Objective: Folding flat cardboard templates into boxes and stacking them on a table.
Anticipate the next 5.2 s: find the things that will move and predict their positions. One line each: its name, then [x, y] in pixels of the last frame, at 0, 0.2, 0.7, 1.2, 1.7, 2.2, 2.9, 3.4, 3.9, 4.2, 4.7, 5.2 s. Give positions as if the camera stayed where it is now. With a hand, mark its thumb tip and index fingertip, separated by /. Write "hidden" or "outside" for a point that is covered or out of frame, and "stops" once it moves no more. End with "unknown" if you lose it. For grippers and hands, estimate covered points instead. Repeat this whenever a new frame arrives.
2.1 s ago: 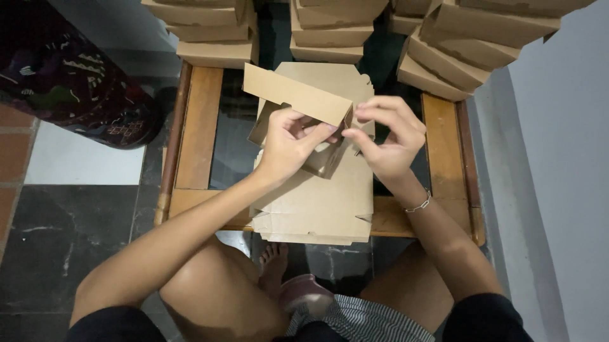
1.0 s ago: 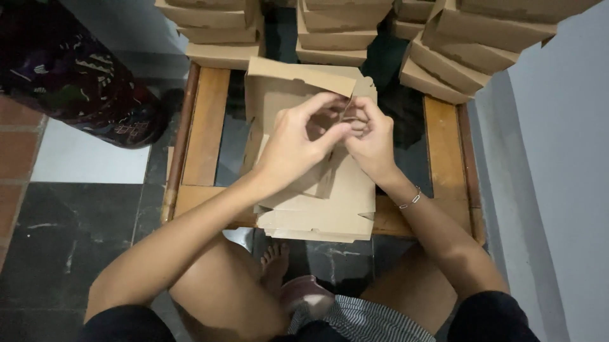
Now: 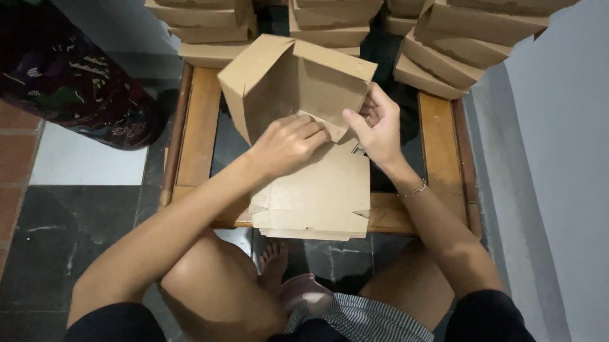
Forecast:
folded brown cardboard box: [297, 90] [293, 104] [301, 106] [304, 109] [301, 117] [306, 115] [305, 113] [303, 115] [302, 115] [302, 118] [303, 107] [312, 116]
left hand: [326, 139]/[323, 139] [335, 144]/[331, 138] [338, 144]/[338, 139] [340, 149]/[337, 148] [336, 151]/[336, 145] [331, 144]/[334, 137] [332, 141]/[335, 136] [332, 141]/[337, 134] [334, 140]/[337, 134] [347, 162]/[344, 154] [307, 119]/[278, 60] [292, 114]/[275, 50]
right hand: [344, 107]/[350, 85] [338, 111]/[340, 85] [346, 98]/[339, 107] [344, 102]/[341, 112] [356, 124]/[333, 108] [390, 106]/[347, 88] [387, 106]/[339, 87] [353, 117]/[341, 101] [369, 122]/[343, 98] [373, 121]/[352, 84] [337, 120]/[352, 89] [370, 93]/[363, 77]

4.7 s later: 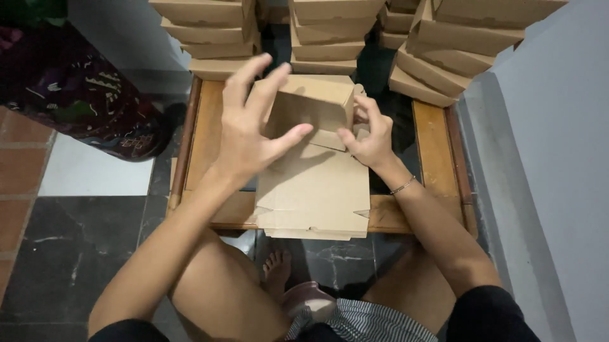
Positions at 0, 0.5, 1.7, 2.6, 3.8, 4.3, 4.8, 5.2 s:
folded brown cardboard box: [306, 114] [315, 122] [323, 127] [329, 124] [327, 126] [320, 106] [327, 106] [326, 105]
left hand: [311, 122]/[285, 69] [297, 119]/[281, 62] [295, 78]/[288, 83] [327, 170]/[325, 107] [331, 176]/[328, 117] [333, 132]/[303, 89] [315, 122]/[285, 68] [310, 116]/[287, 73]
right hand: [339, 126]/[352, 97] [368, 100]/[362, 87] [340, 180]/[379, 75] [343, 191]/[378, 83] [340, 194]/[356, 93] [314, 158]/[355, 89] [340, 117]/[365, 68] [342, 112]/[360, 73]

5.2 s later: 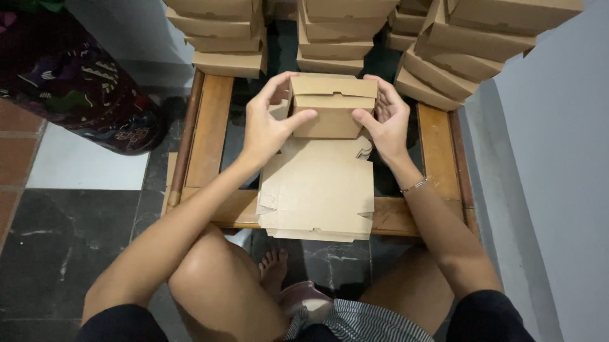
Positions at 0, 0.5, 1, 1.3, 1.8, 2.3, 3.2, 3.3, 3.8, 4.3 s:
folded brown cardboard box: [333, 105] [332, 98] [330, 98] [331, 87] [325, 84] [328, 91] outside outside outside outside
left hand: [317, 115]/[295, 71] [315, 110]/[287, 62] [314, 107]/[285, 72] [330, 123]/[292, 65] [299, 95]/[277, 64] [301, 96]/[284, 61] [351, 161]/[353, 126] stops
right hand: [349, 112]/[368, 74] [342, 113]/[380, 67] [341, 113]/[375, 72] [347, 111]/[369, 79] [324, 137]/[381, 71] [333, 131]/[378, 76] outside outside outside [352, 14]/outside

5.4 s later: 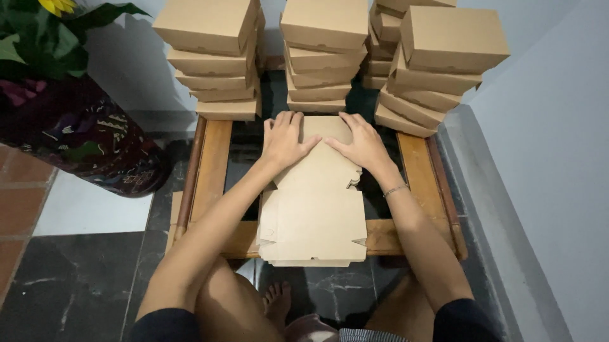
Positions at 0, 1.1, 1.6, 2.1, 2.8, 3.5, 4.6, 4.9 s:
flat cardboard box template: [313, 184] [315, 192] [314, 193] [315, 193] [314, 195] [315, 198] [315, 202] [315, 203]
left hand: [320, 138]/[302, 117] [321, 141]/[305, 117] [303, 140]/[310, 119] [303, 140]/[311, 120] [309, 140]/[306, 135] [305, 141]/[307, 143] [330, 167]/[312, 144] [330, 172]/[315, 147]
right hand: [327, 140]/[339, 115] [326, 139]/[328, 118] [326, 139]/[326, 121] [325, 138]/[324, 120] [327, 138]/[329, 132] [325, 140]/[327, 140] [334, 164]/[315, 144] [336, 165]/[315, 145]

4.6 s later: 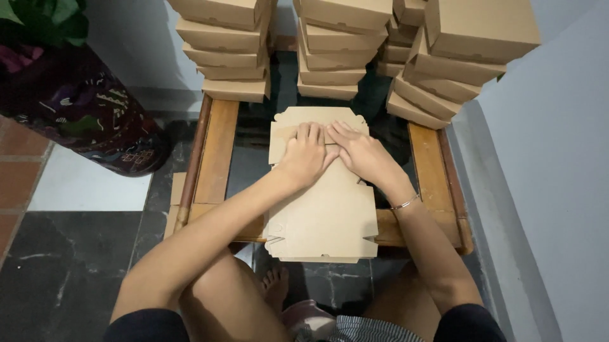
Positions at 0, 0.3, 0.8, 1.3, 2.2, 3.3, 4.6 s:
left hand: [337, 153]/[320, 129] [338, 158]/[324, 132] [357, 175]/[345, 135] [358, 180]/[358, 142] [359, 180]/[337, 166] [343, 124]/[318, 100] [329, 128]/[322, 105]
right hand: [343, 150]/[324, 129] [345, 152]/[325, 130] [342, 136]/[342, 129] [335, 132]/[339, 126] [291, 128]/[302, 119] [345, 136]/[361, 131] [347, 135]/[362, 122]

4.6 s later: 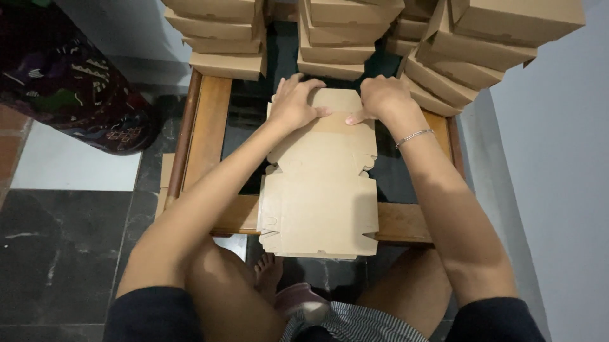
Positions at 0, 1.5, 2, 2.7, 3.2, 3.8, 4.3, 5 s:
left hand: [331, 112]/[324, 86] [287, 108]/[285, 82] [303, 114]/[271, 85] [348, 114]/[318, 71] [344, 115]/[313, 76] [306, 112]/[280, 88] [295, 107]/[272, 93] [321, 125]/[316, 98]
right hand: [349, 120]/[367, 106] [347, 124]/[366, 107] [349, 120]/[370, 101] [344, 123]/[369, 102] [344, 126]/[374, 106] [350, 124]/[367, 105] [351, 121]/[369, 104] [319, 145]/[318, 113]

